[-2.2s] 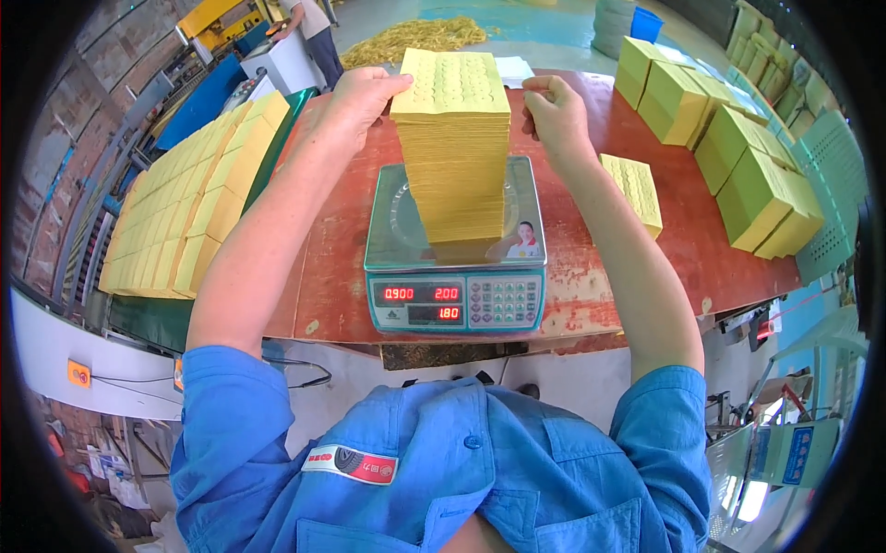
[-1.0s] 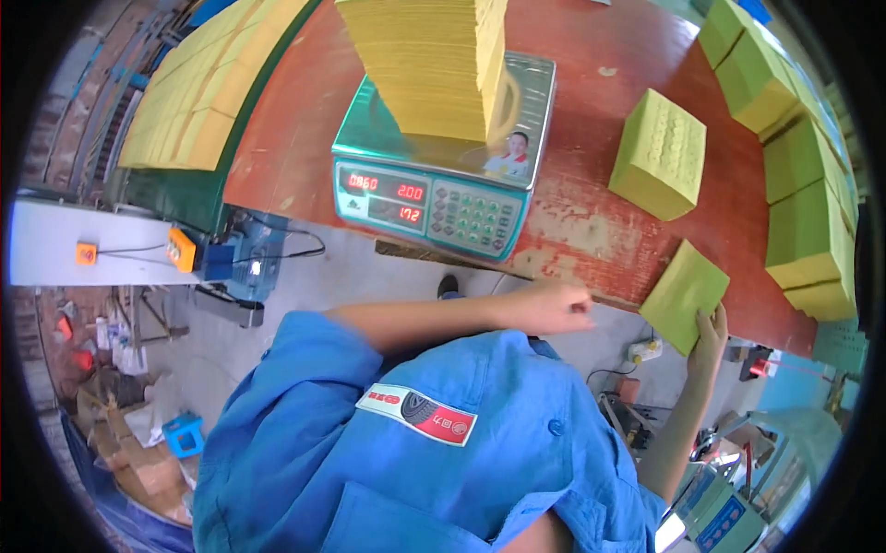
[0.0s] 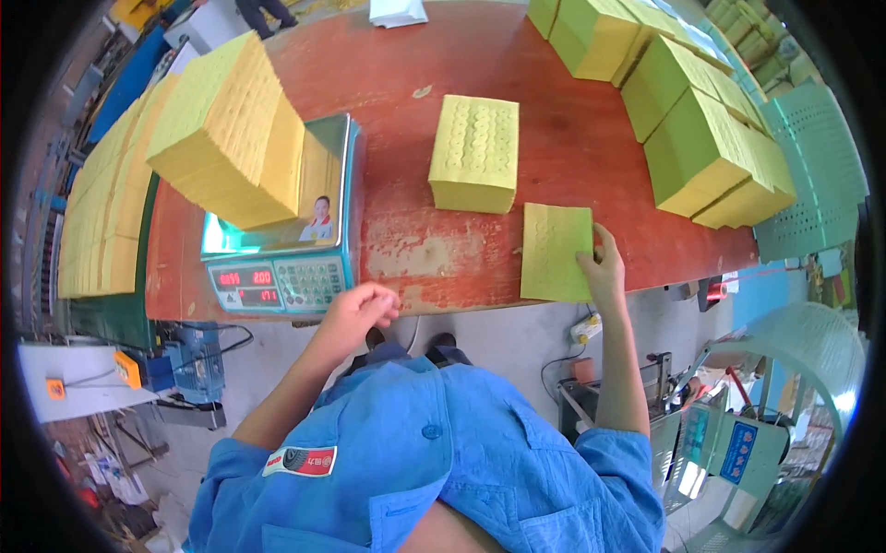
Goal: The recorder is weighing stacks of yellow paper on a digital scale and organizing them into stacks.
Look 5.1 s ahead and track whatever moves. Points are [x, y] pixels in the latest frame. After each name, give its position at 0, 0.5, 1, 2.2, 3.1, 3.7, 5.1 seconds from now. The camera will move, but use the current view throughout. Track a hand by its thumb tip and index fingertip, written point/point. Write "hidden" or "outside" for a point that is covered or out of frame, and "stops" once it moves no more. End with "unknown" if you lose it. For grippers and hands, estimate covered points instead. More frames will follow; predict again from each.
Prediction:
thin sheaf of embossed yellow paper: hidden [484, 136] [493, 130] [356, 212] [214, 323] [191, 43] [223, 79]
left hand: [388, 297]/[395, 299] [460, 185]/[468, 158] [469, 172]/[470, 165] [287, 273]/[272, 273] [197, 339]/[197, 294] [161, 55]/[171, 66] [182, 88]/[180, 113]
right hand: [582, 257]/[596, 229] [603, 248]/[607, 230] [612, 252]/[610, 237] [376, 263]/[374, 234] [250, 338]/[240, 320] [209, 20]/[225, 17] [257, 50]/[280, 34]

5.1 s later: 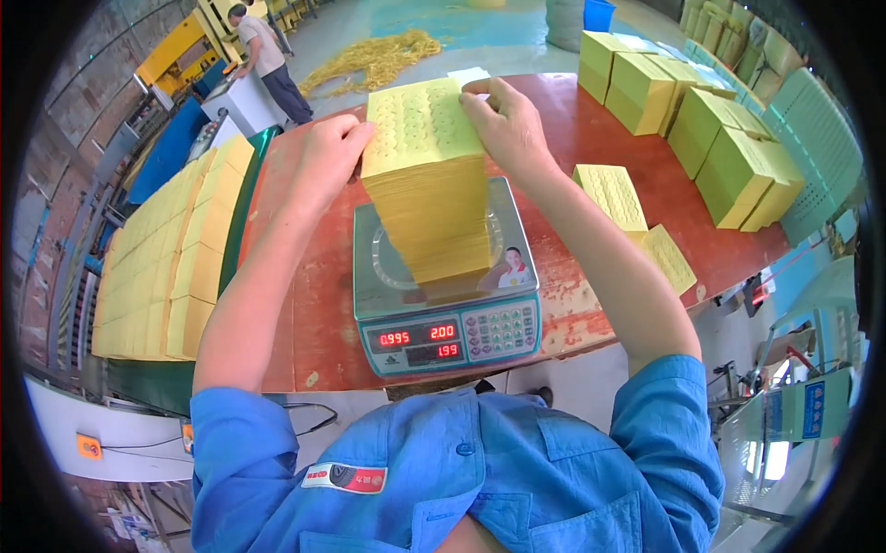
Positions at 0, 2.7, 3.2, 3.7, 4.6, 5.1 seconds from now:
thin sheaf of embossed yellow paper: hidden hidden [627, 193] [622, 195] [640, 276] [645, 263]
left hand: [367, 124]/[358, 151] [339, 87]/[344, 66] [604, 259]/[612, 245] [609, 235]/[609, 222] [611, 324]/[617, 304] [587, 288]/[586, 279]
right hand: [469, 104]/[472, 95] [573, 308]/[564, 295] [590, 316]/[583, 304] [647, 333]/[639, 323] [635, 286]/[626, 276] [697, 273]/[701, 230]

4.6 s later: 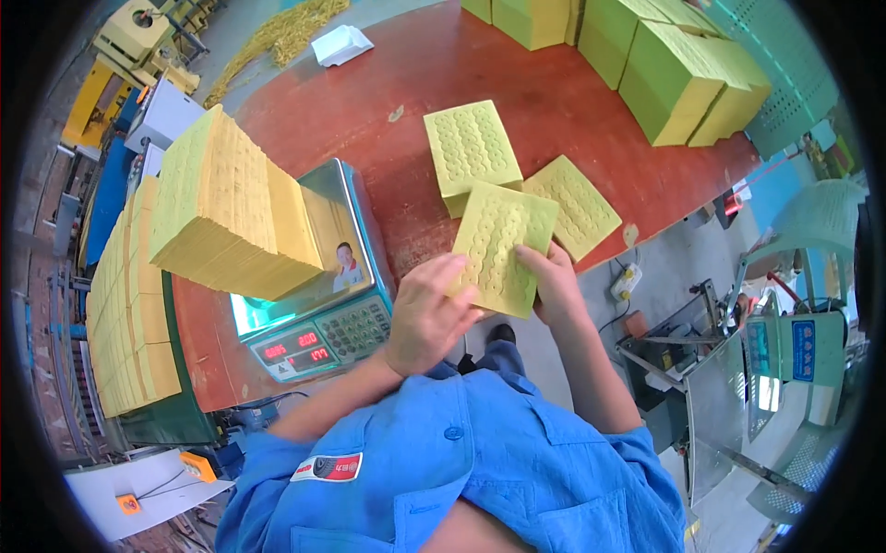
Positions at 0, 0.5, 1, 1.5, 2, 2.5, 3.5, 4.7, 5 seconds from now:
tall yellow paper stack: [233, 210] [233, 210] [233, 210] [233, 210] [233, 210] [233, 210] [233, 210] [221, 279] [237, 274]
thin sheaf of embossed yellow paper: [503, 249] [438, 276] [192, 196] [185, 155] [192, 165] [191, 169] hidden hidden hidden
left hand: [475, 313]/[474, 291] [391, 302]/[397, 285] [118, 263]/[137, 231] [148, 176]/[159, 197] [157, 188]/[164, 208] [158, 196]/[164, 219] [137, 256]/[145, 273] [160, 256]/[187, 247] [173, 245]/[198, 240]
right hand: [520, 249]/[512, 233] [561, 261]/[575, 182] [187, 161]/[194, 142] [208, 117]/[218, 117] [218, 123]/[230, 112] [219, 132]/[230, 108] [346, 128]/[339, 118] [296, 234]/[298, 231] [334, 343]/[326, 346]

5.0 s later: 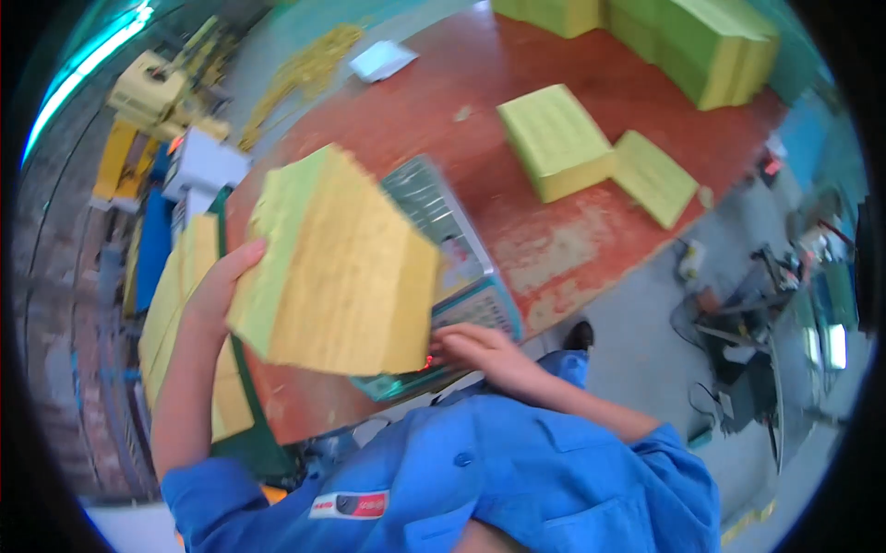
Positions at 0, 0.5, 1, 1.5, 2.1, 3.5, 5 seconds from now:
tall yellow paper stack: [339, 270] [374, 286] [598, 27] [596, 29] [619, 24] hidden [540, 39]
left hand: [257, 245]/[284, 244] [266, 275]/[298, 258] outside/[551, 16] [578, 4]/[582, 26] outside [294, 507]/[279, 502] [295, 512]/[287, 503]
right hand: [449, 339]/[437, 345] [464, 323]/[445, 313] [643, 94]/[612, 100] [637, 67]/[630, 70] [640, 89]/[638, 70] [337, 440]/[332, 442] [388, 402]/[383, 402]

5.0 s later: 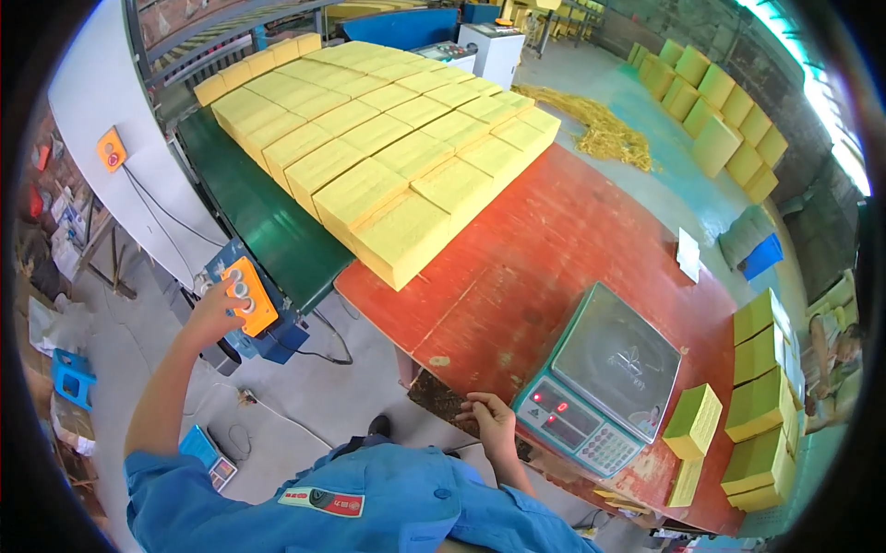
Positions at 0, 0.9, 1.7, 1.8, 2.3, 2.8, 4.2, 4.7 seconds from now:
short yellow paper stack: [401, 238] [401, 238] [415, 337] [463, 341] [655, 347] [643, 354] stops
short yellow paper stack: [454, 191] [454, 191] [454, 191] [454, 191] [454, 191] [481, 219] [432, 383] [705, 323]
left hand: [241, 326]/[245, 309] [377, 287]/[393, 251] [377, 303]/[408, 311] [412, 300]/[446, 312] [601, 332]/[627, 339] [501, 235]/[486, 193] [401, 379]/[409, 345] [700, 280]/[684, 283]
right hand: [475, 404]/[468, 397] [416, 404]/[410, 397] [415, 420]/[441, 374] [443, 420]/[495, 372] [651, 378]/[680, 338] [642, 396]/[670, 356] [480, 416]/[497, 394] [711, 334]/[689, 331]

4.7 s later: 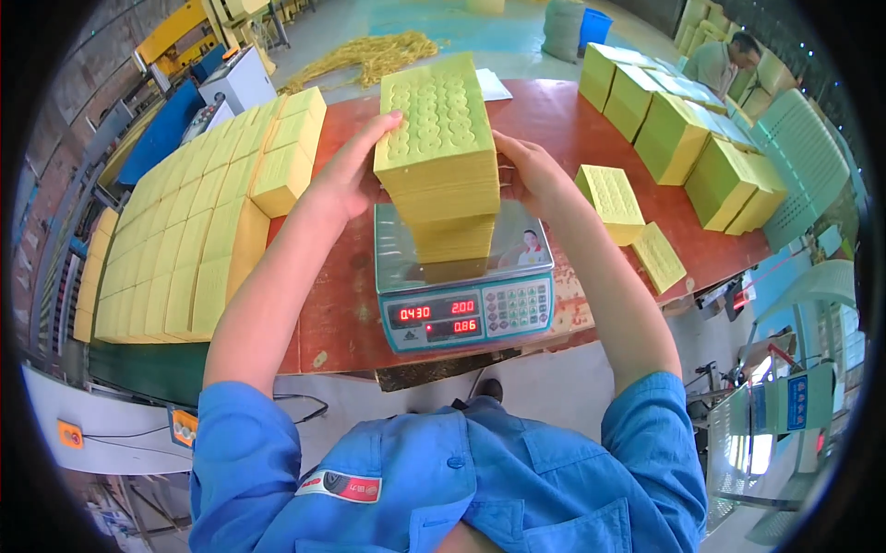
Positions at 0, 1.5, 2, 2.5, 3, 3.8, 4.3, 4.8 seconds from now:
short yellow paper stack: [451, 235] [449, 231] [467, 219] stops
short yellow paper stack: [436, 138] [445, 149] [458, 157] stops
thin sheaf of embossed yellow paper: hidden hidden hidden hidden [612, 195] [619, 193] [647, 235] [640, 227]
left hand: [394, 113]/[413, 125] [394, 164]/[410, 159] [314, 222]/[322, 215] [309, 343]/[324, 351] [547, 272]/[552, 279] [614, 232]/[617, 212] [616, 268]/[634, 252] [612, 255]/[613, 248]
right hand: [492, 133]/[474, 151] [488, 139]/[460, 140] [588, 207]/[571, 198] [569, 369]/[562, 362] [644, 291]/[637, 284] [654, 278]/[646, 276] [657, 253]/[631, 255] [665, 250]/[652, 231]

